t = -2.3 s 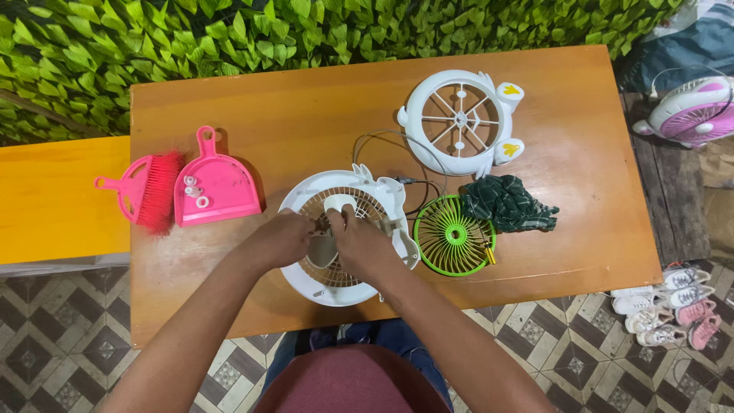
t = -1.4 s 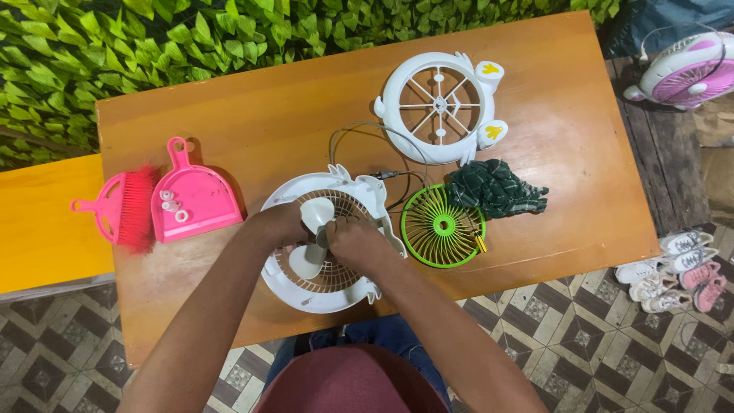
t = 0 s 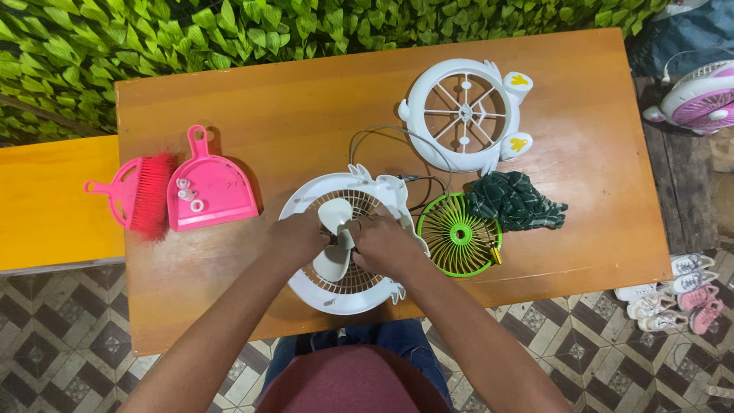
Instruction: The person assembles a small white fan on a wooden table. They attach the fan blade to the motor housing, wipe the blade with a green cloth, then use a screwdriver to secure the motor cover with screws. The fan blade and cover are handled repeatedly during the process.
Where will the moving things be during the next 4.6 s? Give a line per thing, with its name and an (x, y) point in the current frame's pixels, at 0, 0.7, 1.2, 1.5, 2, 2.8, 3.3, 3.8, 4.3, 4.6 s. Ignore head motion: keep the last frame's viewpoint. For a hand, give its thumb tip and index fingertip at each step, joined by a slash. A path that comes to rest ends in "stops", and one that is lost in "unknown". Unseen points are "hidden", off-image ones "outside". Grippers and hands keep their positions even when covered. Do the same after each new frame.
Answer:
white three-blade fan propeller: (342, 239) (337, 238) (340, 235) (350, 254) (351, 248) (348, 243) (339, 243) (332, 239) (329, 237) (324, 238)
white fan housing with motor and cord: (347, 242) (344, 240) (342, 238) (344, 245) (346, 247) (339, 241) (332, 239) (324, 236) (321, 235) (313, 236)
left hand: (325, 240)/(315, 231) (319, 238)/(315, 229) (323, 235)/(309, 236) (353, 261)/(353, 221) (353, 260)/(352, 235) (350, 252)/(344, 233) (342, 254)/(334, 236) (341, 254)/(338, 238) (335, 249)/(328, 237) (331, 251)/(327, 235)
right hand: (356, 254)/(354, 231) (357, 255)/(354, 241) (356, 254)/(354, 220) (363, 282)/(366, 268) (348, 301)/(358, 276) (357, 293)/(359, 252) (348, 277)/(350, 250) (342, 277)/(345, 257) (338, 276)/(342, 255) (334, 275)/(336, 255)

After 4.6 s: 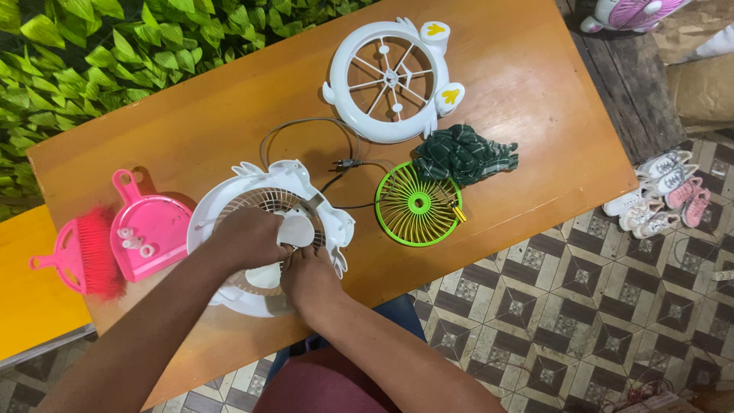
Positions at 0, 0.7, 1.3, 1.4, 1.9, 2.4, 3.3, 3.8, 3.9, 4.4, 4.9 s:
white fan housing with motor and cord: (264, 242) (268, 238) (269, 236) (267, 237) (267, 239) (272, 252) (279, 252) stops
left hand: (284, 252)/(277, 237) (274, 247)/(272, 238) (281, 250)/(274, 236) (280, 256)/(272, 240) (275, 249)/(279, 206) (282, 270)/(287, 223) (232, 264)/(197, 247) (227, 259)/(197, 243) (228, 258)/(197, 242) (229, 262)/(196, 238) (232, 259)/(196, 235)
right hand: (297, 275)/(295, 254) (292, 277)/(298, 259) (297, 279)/(298, 250) (293, 276)/(291, 241) (289, 272)/(287, 246) (300, 285)/(294, 259) (252, 263)/(278, 253) (261, 266)/(278, 259) (258, 262)/(269, 256) (264, 262)/(274, 256) (277, 265)/(281, 261)

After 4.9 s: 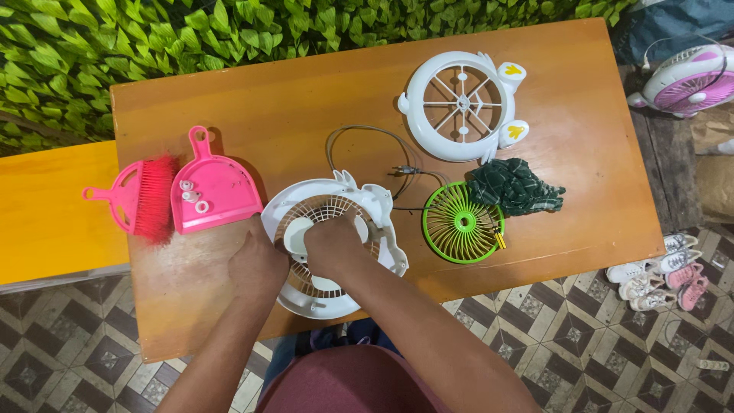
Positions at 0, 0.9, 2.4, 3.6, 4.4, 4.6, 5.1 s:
white three-blade fan propeller: (323, 244) (322, 242) (379, 218) (403, 227) (459, 234) stops
white fan housing with motor and cord: (330, 247) (323, 245) (318, 234) (329, 231) stops
left hand: (282, 241)/(254, 211) (300, 258)/(293, 260) (330, 253)/(306, 217) (365, 294)/(350, 259) (354, 301)/(345, 277) (348, 303)/(342, 278) (348, 301)/(341, 277)
right hand: (324, 257)/(327, 253) (319, 256)/(327, 248) (373, 229)/(394, 239) (414, 234)/(410, 220) (465, 238)/(484, 229) (502, 235)/(512, 228) (526, 214)/(550, 195)

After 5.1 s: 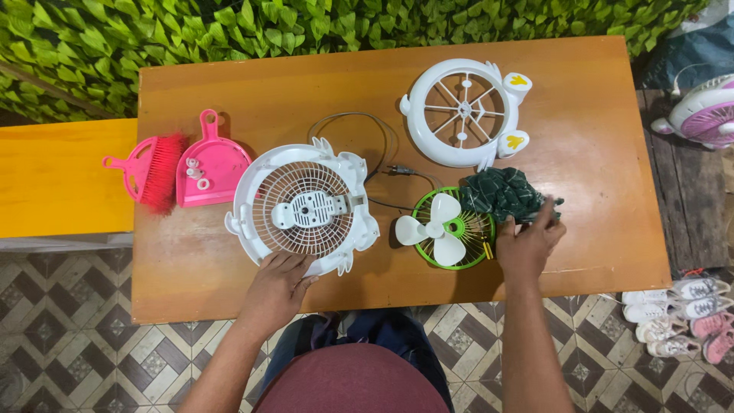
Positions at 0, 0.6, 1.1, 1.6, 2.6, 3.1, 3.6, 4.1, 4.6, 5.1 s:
white three-blade fan propeller: (435, 229) (435, 229) (433, 231) (388, 248) (334, 265) (324, 259) (310, 265) (306, 267) (305, 267) (296, 263)
dark green checked cloth: (507, 196) (507, 196) (507, 196) (507, 196) (510, 187) (497, 198) (346, 259) (348, 256) (345, 250) (333, 270)
left hand: (315, 280)/(312, 257) (306, 279)/(304, 256) (320, 307)/(323, 287) (363, 296)/(374, 276) (323, 271)/(339, 269) (309, 270)/(327, 269) (311, 277)/(315, 272) (300, 276)/(305, 281) (295, 275)/(303, 278) (296, 272)/(303, 271)
right hand: (511, 219)/(537, 202) (492, 220)/(507, 216) (446, 248)/(457, 244) (410, 271)/(401, 267) (516, 204)/(542, 191) (502, 212)/(513, 189) (350, 268)/(346, 253) (346, 261)/(346, 256) (339, 260)/(347, 249) (341, 295)/(340, 248)

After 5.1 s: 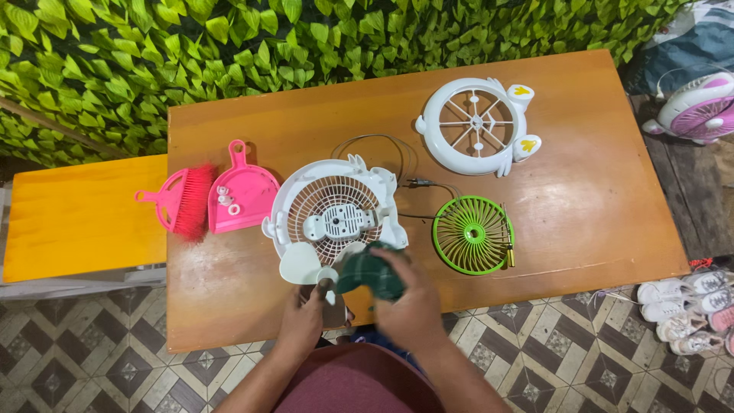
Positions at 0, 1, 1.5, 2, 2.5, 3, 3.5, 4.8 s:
white three-blade fan propeller: (323, 276) (322, 267) (328, 263) (328, 258) (314, 274) (304, 268) (305, 259) (302, 252)
dark green checked cloth: (368, 272) (329, 281) (320, 270) (367, 254) (347, 260) (335, 252) (341, 231) (319, 257)
left hand: (325, 284)/(330, 283) (338, 301)/(337, 288) (346, 312)/(341, 290) (324, 268)/(327, 251) (302, 263)/(316, 265) (295, 259)/(311, 260) (287, 257)/(304, 257) (286, 268)/(294, 256)
right hand: (377, 295)/(374, 251) (349, 304)/(345, 278) (340, 284)/(337, 257) (349, 273)/(348, 265) (331, 287)/(343, 275) (349, 269)/(348, 242) (352, 241)/(360, 224) (328, 285)/(322, 264)

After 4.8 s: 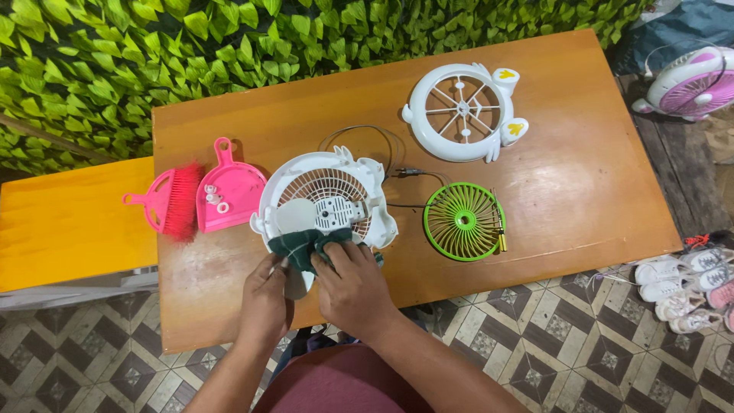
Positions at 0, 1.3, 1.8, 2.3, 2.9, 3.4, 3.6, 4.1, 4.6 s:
white three-blade fan propeller: (298, 247) (293, 245) (311, 273) (303, 265) (299, 257) (294, 256) (303, 260) (294, 259) (279, 251)
dark green checked cloth: (311, 249) (317, 250) (329, 225) (314, 249) (274, 284) (290, 259) (283, 268) (324, 244) (343, 241)
left hand: (282, 263)/(290, 251) (277, 270)/(283, 238) (242, 262)/(294, 255) (249, 264)/(298, 253) (235, 258)/(283, 239) (250, 263)/(274, 251) (271, 270)/(293, 256) (282, 277)/(295, 251) (268, 272)/(282, 245)
right hand: (323, 278)/(317, 257) (315, 271)/(323, 262) (334, 254)/(339, 227) (300, 295)/(298, 263) (282, 319)/(276, 296) (301, 299)/(291, 267) (303, 296)/(293, 270) (322, 279)/(320, 254) (344, 280)/(342, 251)

